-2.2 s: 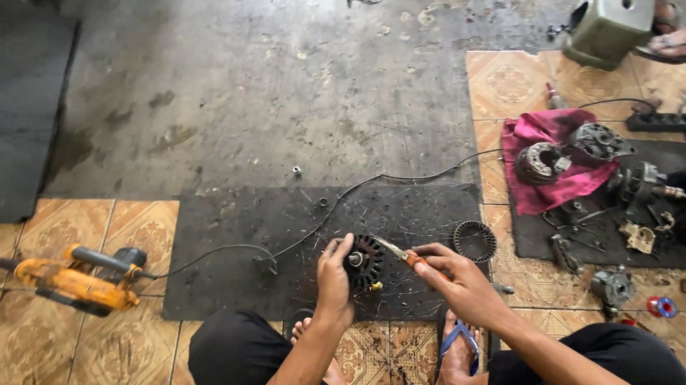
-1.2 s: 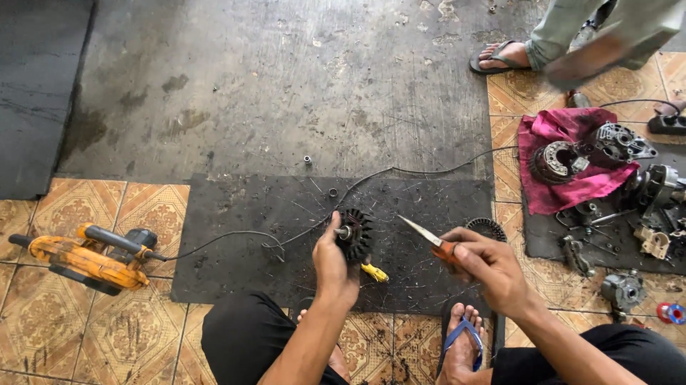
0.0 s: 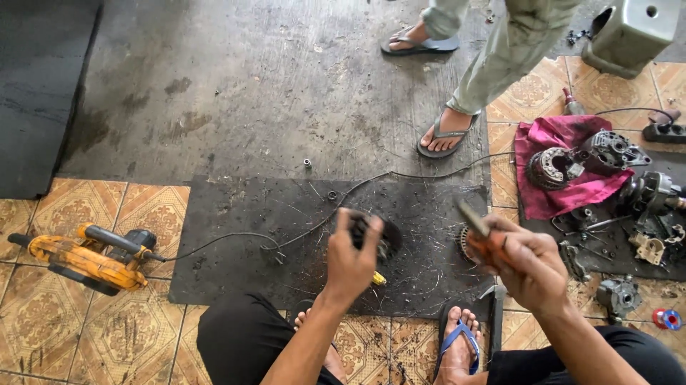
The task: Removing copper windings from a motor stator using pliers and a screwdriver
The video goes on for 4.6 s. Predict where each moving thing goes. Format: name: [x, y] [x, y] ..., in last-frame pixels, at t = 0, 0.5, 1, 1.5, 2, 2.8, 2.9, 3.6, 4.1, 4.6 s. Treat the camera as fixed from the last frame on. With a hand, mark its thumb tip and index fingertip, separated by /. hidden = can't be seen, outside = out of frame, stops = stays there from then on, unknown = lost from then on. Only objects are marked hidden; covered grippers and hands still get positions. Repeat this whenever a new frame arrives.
black slotted motor core with shaft: [376, 237] [358, 224] [389, 259] [373, 252] [379, 256] [379, 253] [371, 249] [377, 211] [410, 221] [406, 214]
orange-handled needle-nose pliers: [489, 238] [545, 221] [534, 199] [427, 256] [425, 254] [426, 261] [422, 256] [443, 233] [438, 244] [468, 238]
left hand: [379, 225]/[373, 228] [342, 205]/[347, 215] [390, 237]/[384, 239] [365, 224]/[367, 231] [371, 228]/[370, 233] [366, 221]/[380, 218] [360, 215]/[378, 214] [340, 186]/[380, 172] [388, 198]/[415, 195] [402, 182]/[403, 189]
right hand: [507, 249]/[492, 260] [564, 232]/[551, 249] [551, 201]/[520, 192] [440, 258]/[445, 286] [435, 257]/[422, 276] [440, 258]/[422, 277] [432, 253]/[417, 275] [455, 233]/[437, 258] [451, 240]/[469, 280] [476, 249]/[454, 264]

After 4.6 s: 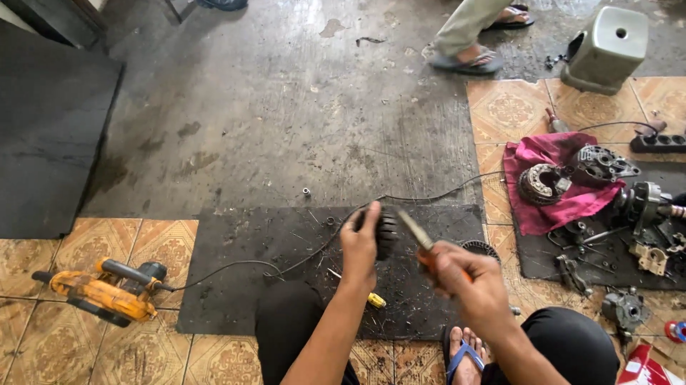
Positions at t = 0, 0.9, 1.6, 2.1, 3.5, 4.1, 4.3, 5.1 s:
black slotted motor core with shaft: [381, 233] [370, 232] [345, 221] [309, 215] [341, 255] [346, 248] [343, 253] [356, 255]
orange-handled needle-nose pliers: [431, 251] [461, 233] [518, 232] [571, 235] [389, 259] [391, 263] [395, 273] [434, 236]
left hand: [373, 205]/[378, 211] [355, 209]/[370, 213] [345, 200]/[341, 206] [298, 202]/[301, 205] [342, 242]/[340, 240] [334, 236]/[343, 224] [333, 235]/[354, 228] [346, 236]/[352, 238]
right hand: [436, 261]/[421, 276] [484, 231]/[480, 270] [538, 240]/[516, 259] [610, 250]/[547, 245] [392, 267]/[390, 271] [407, 260]/[391, 276] [409, 273]/[391, 290] [453, 244]/[438, 250]

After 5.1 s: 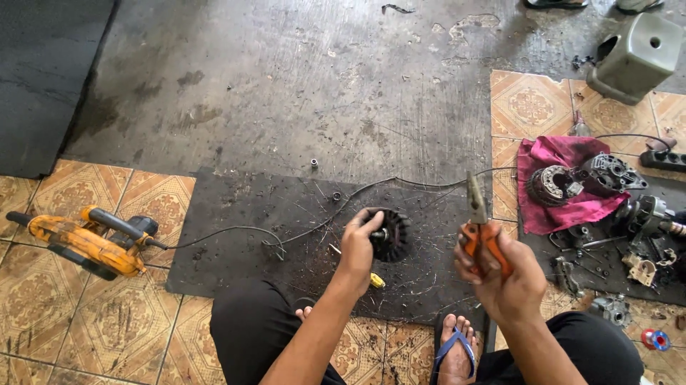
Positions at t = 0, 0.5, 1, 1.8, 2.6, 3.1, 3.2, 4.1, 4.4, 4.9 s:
black slotted motor core with shaft: [388, 235] [379, 225] [376, 222] [361, 207] [376, 230] [379, 235] [371, 234] [354, 200] [393, 219] [358, 209]
orange-handled needle-nose pliers: [480, 227] [497, 231] [530, 237] [638, 240] [428, 243] [424, 246] [431, 246] [500, 256] [598, 218] [462, 238]
left hand: [380, 215]/[385, 217] [369, 207]/[385, 206] [366, 206]/[371, 205] [353, 196]/[350, 193] [366, 211]/[371, 216] [366, 211]/[381, 218] [357, 212]/[377, 212] [339, 186]/[341, 188] [393, 191]/[398, 202] [340, 187]/[355, 196]
right hand: [501, 237]/[483, 241] [526, 235]/[494, 229] [556, 251]/[516, 253] [654, 260]/[610, 240] [432, 250]/[424, 255] [433, 248]/[427, 269] [439, 251]/[424, 267] [530, 264]/[505, 273] [610, 232]/[584, 227] [479, 244]/[453, 241]

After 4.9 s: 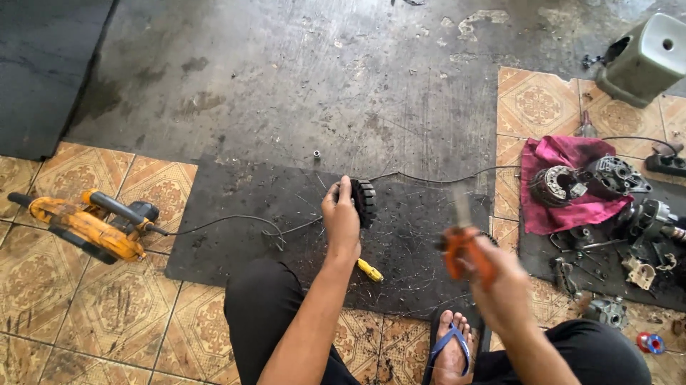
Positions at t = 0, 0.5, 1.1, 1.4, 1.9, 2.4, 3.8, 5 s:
black slotted motor core with shaft: [361, 203] [376, 221] [365, 205] [385, 217] [383, 215] [363, 212] [394, 223] [344, 226]
orange-handled needle-nose pliers: [464, 235] [419, 249] [435, 257] [487, 226] [555, 227] [478, 236] [465, 231] [394, 292]
left hand: [344, 179]/[359, 190] [363, 192]/[375, 204] [356, 187]/[357, 187] [383, 187]/[391, 194] [381, 186]/[382, 194] [344, 195]/[354, 195] [379, 196]/[390, 204] [331, 213]/[344, 215]
right hand: [481, 242]/[455, 238] [430, 253]/[419, 277] [444, 269]/[434, 290] [504, 240]/[480, 240] [582, 244]/[552, 235] [495, 243]/[465, 242] [478, 237]/[447, 242] [404, 296]/[397, 319]

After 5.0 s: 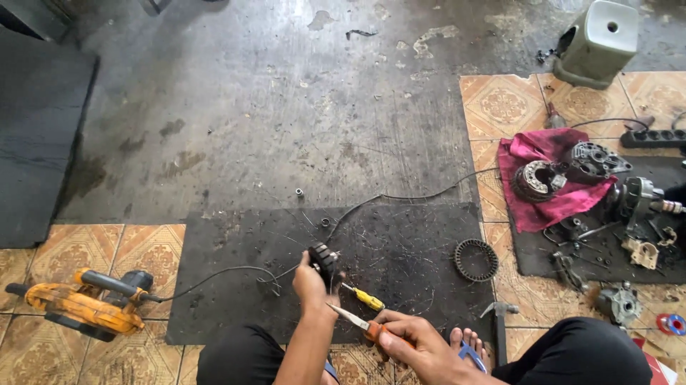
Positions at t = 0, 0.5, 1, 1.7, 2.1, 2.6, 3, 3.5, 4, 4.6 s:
black slotted motor core with shaft: [324, 264] [335, 262] [337, 262] [338, 262] [338, 263] [336, 265] [307, 248] [309, 249] [321, 258] [314, 261]
orange-handled needle-nose pliers: [372, 328] [386, 313] [388, 314] [388, 314] [386, 316] [394, 312] [411, 297] [415, 284] [396, 281] [387, 287]
left hand: [308, 253]/[321, 253] [319, 253]/[327, 248] [320, 253]/[332, 249] [320, 252]/[332, 249] [321, 252]/[332, 249] [321, 253]/[334, 250] [292, 238]/[305, 229] [288, 234]/[306, 228] [299, 246]/[316, 242] [293, 258]/[312, 249]
right hand: [381, 332]/[381, 356] [394, 315]/[406, 353] [396, 317]/[405, 349] [396, 319]/[409, 353] [397, 319]/[407, 354] [405, 319]/[416, 350] [420, 302]/[419, 326] [427, 294]/[427, 315] [406, 282]/[385, 294] [395, 291]/[384, 308]

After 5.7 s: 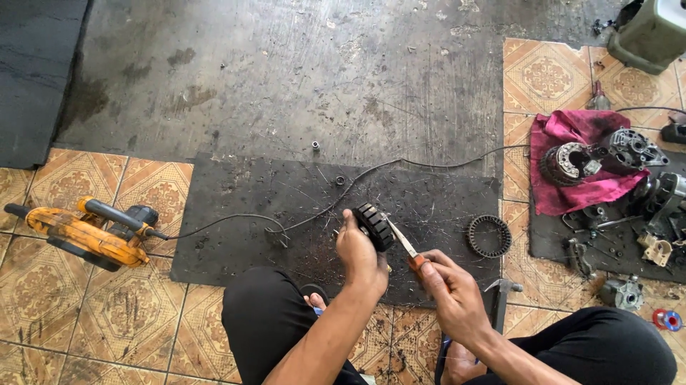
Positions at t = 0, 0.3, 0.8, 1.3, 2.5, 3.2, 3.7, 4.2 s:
black slotted motor core with shaft: [374, 227] [372, 220] [386, 218] [359, 215] [338, 202] [361, 210] [375, 219] [393, 212]
orange-handled needle-nose pliers: [417, 260] [422, 269] [484, 237] [435, 289] [517, 260] [422, 253] [423, 255] [462, 248]
left hand: [346, 213]/[367, 213] [342, 206]/[361, 204] [361, 198]/[376, 199] [340, 199]/[352, 198] [326, 200]/[331, 189] [334, 202]/[347, 197] [349, 205]/[368, 203] [376, 195]/[387, 193]
right hand: [424, 267]/[418, 294] [432, 271]/[431, 301] [501, 247]/[479, 244] [442, 300]/[443, 310] [542, 272]/[509, 281] [436, 255]/[439, 287] [431, 259]/[432, 292] [469, 262]/[465, 287]

